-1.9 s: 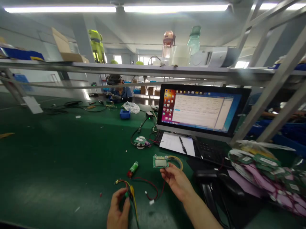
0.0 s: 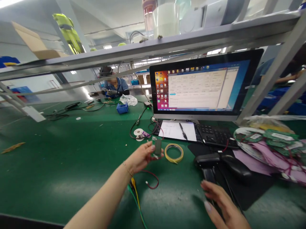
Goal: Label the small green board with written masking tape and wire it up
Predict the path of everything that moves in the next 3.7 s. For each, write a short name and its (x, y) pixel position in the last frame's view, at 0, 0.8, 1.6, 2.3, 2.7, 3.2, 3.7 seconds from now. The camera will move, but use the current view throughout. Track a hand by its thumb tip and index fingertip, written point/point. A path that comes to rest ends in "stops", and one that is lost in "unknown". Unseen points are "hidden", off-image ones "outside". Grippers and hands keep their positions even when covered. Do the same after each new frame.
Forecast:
small green circuit board with display and barcode label: (157, 149) (169, 179) (176, 178) stops
left hand: (156, 145)/(159, 145) (128, 185)/(130, 183) (127, 181)/(128, 177) (141, 184)/(141, 183) (136, 191)/(141, 187) (156, 196)/(158, 199) (154, 197)/(155, 202)

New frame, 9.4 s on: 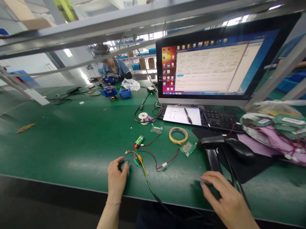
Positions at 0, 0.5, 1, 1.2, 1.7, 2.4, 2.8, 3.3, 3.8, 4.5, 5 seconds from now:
small green circuit board with display and barcode label: (188, 148) (188, 148) (188, 148) (185, 151) (169, 150) (161, 155) (158, 155) (160, 159) stops
test cable with yellow and green clips: (139, 160) (139, 160) (134, 167) (134, 167) (135, 166) (139, 195) (145, 185) (146, 197) (146, 187) (145, 199) (146, 200)
left hand: (127, 162)/(123, 158) (124, 157)/(123, 150) (116, 152)/(115, 152) (121, 153)/(116, 151) (127, 156)/(125, 152) (142, 160)/(143, 153) (146, 162)/(150, 159) (152, 162)/(153, 163) (153, 162)/(154, 162) stops
right hand: (205, 184)/(202, 181) (193, 197)/(189, 194) (197, 165)/(189, 161) (194, 151)/(185, 151) (170, 158)/(171, 151) (162, 161)/(162, 149) (163, 158)/(162, 157) (161, 158)/(157, 151) (164, 164)/(157, 152) (164, 164)/(159, 154) (164, 164)/(159, 155)

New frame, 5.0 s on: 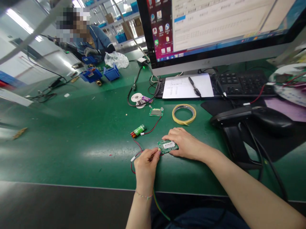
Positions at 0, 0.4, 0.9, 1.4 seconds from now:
test cable with yellow and green clips: (154, 194) (156, 199) (158, 202) (156, 186)

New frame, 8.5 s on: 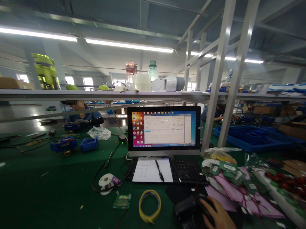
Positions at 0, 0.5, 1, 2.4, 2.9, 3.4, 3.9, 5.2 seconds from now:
right hand: (205, 214)/(201, 200) (206, 212)/(204, 197) outside outside outside outside outside outside

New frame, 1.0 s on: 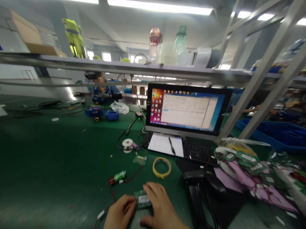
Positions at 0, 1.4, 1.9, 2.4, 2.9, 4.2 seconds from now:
test cable with yellow and green clips: hidden (124, 227) (123, 228) outside outside outside
left hand: (136, 201)/(139, 202) (134, 202)/(131, 205) (134, 201)/(130, 204) (136, 202)/(135, 203) stops
right hand: (144, 214)/(144, 188) (140, 204)/(140, 193) (138, 208)/(141, 187) (138, 208)/(141, 194) stops

